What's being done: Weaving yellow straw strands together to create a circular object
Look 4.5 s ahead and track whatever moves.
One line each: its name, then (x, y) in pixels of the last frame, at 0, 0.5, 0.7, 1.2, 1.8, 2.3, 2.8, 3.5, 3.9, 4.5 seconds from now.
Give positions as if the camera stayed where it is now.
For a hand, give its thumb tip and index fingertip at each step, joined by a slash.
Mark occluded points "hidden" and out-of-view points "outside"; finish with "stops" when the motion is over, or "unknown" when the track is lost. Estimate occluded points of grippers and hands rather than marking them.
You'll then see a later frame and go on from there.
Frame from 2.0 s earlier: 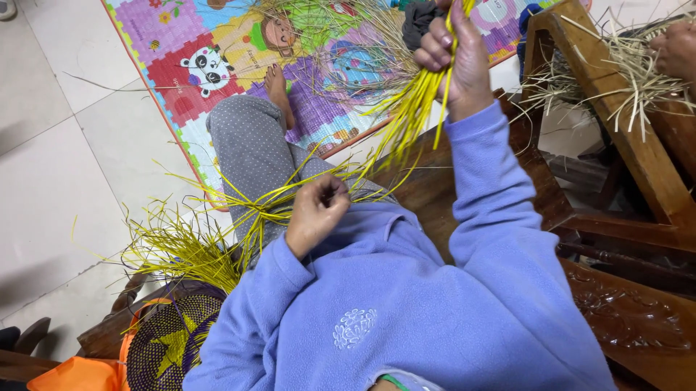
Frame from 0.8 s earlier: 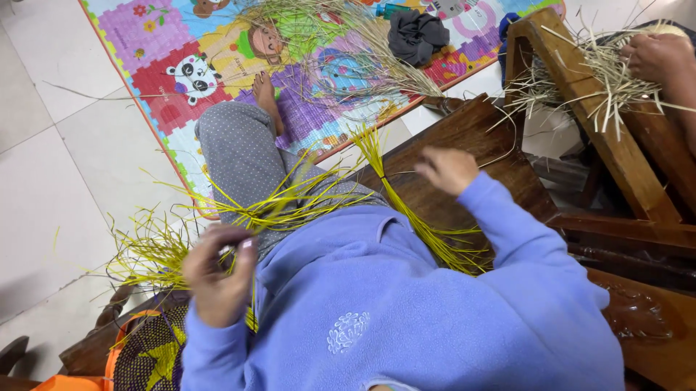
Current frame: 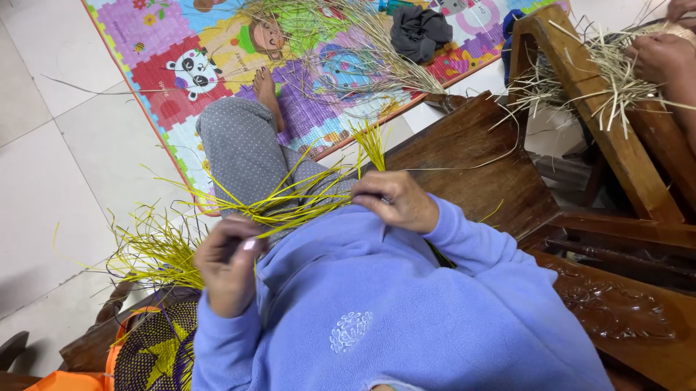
yellow straw weaving with radiating strands: (252, 214) (252, 214) (252, 214) (252, 214) (252, 214) (252, 214) (252, 214) (245, 224) (249, 224) (250, 228)
single yellow straw strand: (304, 218) (273, 183) (270, 189) (260, 210) (266, 213) (258, 213) (135, 290) (257, 193) (211, 183) (260, 191)
left hand: (258, 239)/(259, 238) (330, 220)/(333, 207) (308, 209)/(311, 206) (231, 191)/(239, 194) (231, 192)/(234, 191) (210, 204)/(213, 205) (93, 317)/(96, 307) (228, 238)/(225, 238) (236, 234)/(231, 234) (243, 236)/(240, 240)
right hand: (354, 199)/(346, 197) (341, 235)/(341, 234) (334, 246)/(333, 246) (339, 247)/(344, 247) (351, 245)/(358, 250) (360, 230)/(363, 222) (285, 220)/(282, 221) (245, 218)/(247, 214) (247, 225)/(249, 221) (248, 231)/(248, 227)

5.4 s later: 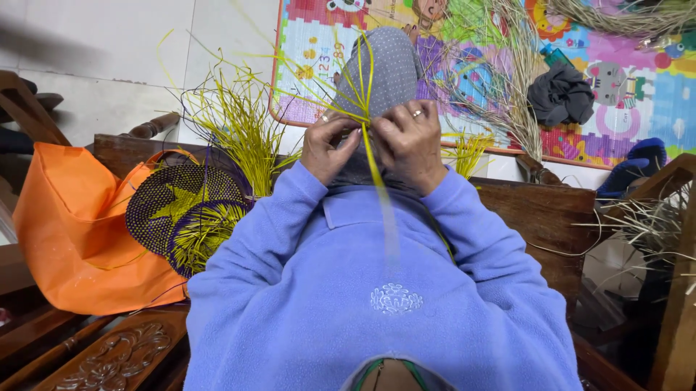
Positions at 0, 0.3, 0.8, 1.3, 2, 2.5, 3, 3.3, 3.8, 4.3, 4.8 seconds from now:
yellow straw weaving with radiating strands: (364, 121) (353, 137) (352, 139) (351, 135) (346, 137) (349, 139) (348, 139) (344, 136) (347, 139) (349, 140) (342, 141)
left hand: (363, 130)/(364, 127) (349, 147)/(349, 141) (353, 145)/(351, 140) (353, 143)/(350, 139) (341, 140)/(342, 137) (346, 142)/(345, 140) (344, 143)/(342, 143) (345, 146)/(339, 143) (346, 143)/(346, 144) (349, 144)/(343, 141) (342, 145)/(339, 141)
right hand: (372, 125)/(375, 127) (360, 142)/(362, 139) (366, 139)/(367, 135) (367, 141)/(366, 135) (354, 150)/(354, 153) (357, 147)/(362, 148) (350, 144)/(354, 150) (346, 130)/(349, 131) (358, 162)/(358, 159) (385, 127)/(373, 139) (348, 144)/(346, 140)

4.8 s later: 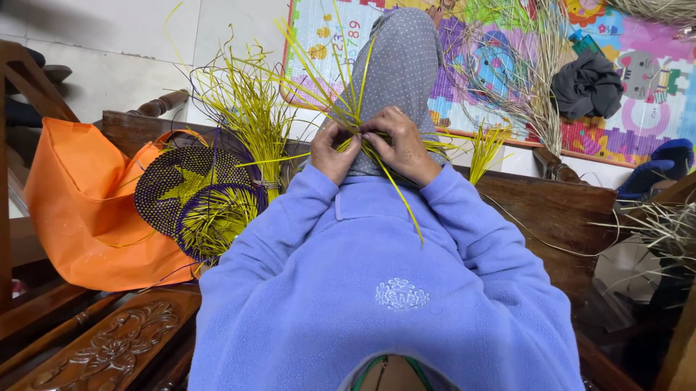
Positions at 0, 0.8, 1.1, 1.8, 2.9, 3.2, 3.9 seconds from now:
right hand: (364, 135)/(362, 131) (340, 157)/(335, 158) (314, 202)/(320, 197) (372, 146)/(374, 137) (365, 155)/(368, 158) (364, 163)/(370, 164) (366, 145)/(369, 145)

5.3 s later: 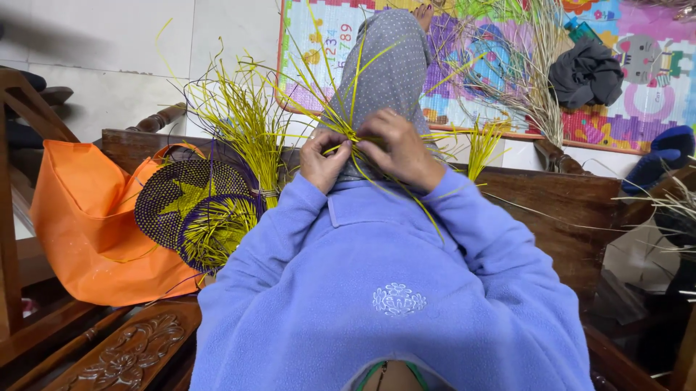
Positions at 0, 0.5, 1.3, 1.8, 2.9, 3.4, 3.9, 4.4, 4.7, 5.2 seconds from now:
yellow straw weaving with radiating strands: (353, 138) (352, 134) (352, 135) (354, 136) (347, 145) (348, 144) (350, 156) (357, 142) stops
left hand: (348, 141)/(346, 136) (351, 142)/(352, 135) (352, 140)/(348, 141) (353, 138)/(349, 135) (343, 145)/(344, 140) (346, 151)/(347, 149) (347, 159)/(347, 156) (352, 144)/(352, 141) stops
right hand: (355, 144)/(357, 136) (355, 143)/(352, 134) (358, 142)/(353, 134) (357, 144)/(354, 137) (351, 150)/(345, 137) (352, 149)/(351, 145) (361, 176)/(360, 175) (363, 159)/(365, 151) stops

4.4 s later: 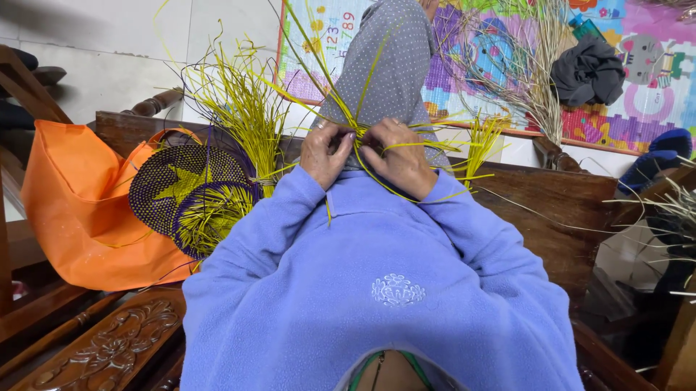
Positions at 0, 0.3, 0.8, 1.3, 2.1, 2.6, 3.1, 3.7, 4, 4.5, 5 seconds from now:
yellow straw weaving with radiating strands: (359, 133) (357, 134) (358, 134) (356, 136) (351, 137) (348, 135) (352, 131) (343, 133) (342, 133) (341, 135) (347, 134)
left hand: (353, 135)/(354, 131) (352, 137)/(351, 134) (351, 136)/(351, 134) (350, 137)/(349, 135) (344, 138)/(344, 137) (341, 134)/(342, 134) (358, 137)/(346, 133) (340, 126)/(339, 133) (336, 125)/(337, 134) (334, 123)/(338, 133) (336, 121)/(342, 129)
right hand: (365, 150)/(367, 141) (362, 150)/(368, 144) (362, 148)/(367, 144) (361, 153)/(364, 150) (548, 97)/(447, 125) (354, 153)/(353, 146) (357, 163)/(375, 130) (357, 139)/(356, 134) (356, 128)/(357, 125) (376, 160)/(380, 149) (498, 180)/(503, 187)

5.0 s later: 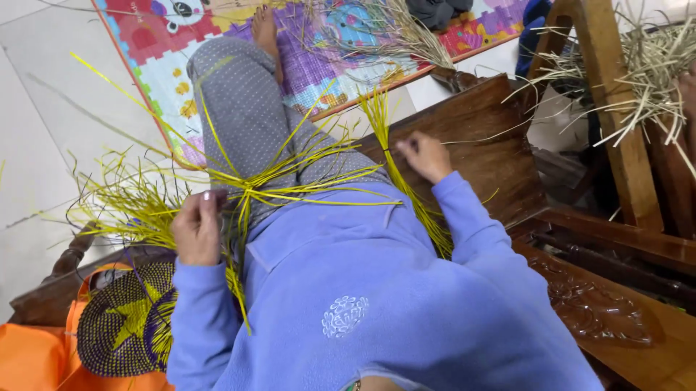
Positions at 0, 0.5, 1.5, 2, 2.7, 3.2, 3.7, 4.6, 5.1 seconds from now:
tied bundle of yellow straw: (409, 195) (432, 135) (503, 122) (478, 131) (467, 130) (465, 130) (457, 132) (496, 137) (579, 124)
single yellow straw strand: hidden hidden hidden hidden hidden hidden (316, 164) (328, 164) (357, 146)
left hand: (208, 192)/(221, 194) (196, 195)/(206, 192) (261, 177)/(260, 152) (259, 167)/(269, 142) (265, 162)/(272, 157) (272, 164)/(276, 166) (281, 160)/(283, 158) (275, 171)/(276, 174) (185, 171)/(180, 176)
right hand: (398, 144)/(409, 145) (423, 121)/(423, 116) (609, 87)/(565, 115) (572, 84)/(536, 116) (549, 87)/(519, 117) (538, 84)/(511, 116) (533, 86)/(506, 115) (575, 97)/(534, 127) (595, 72)/(589, 100)

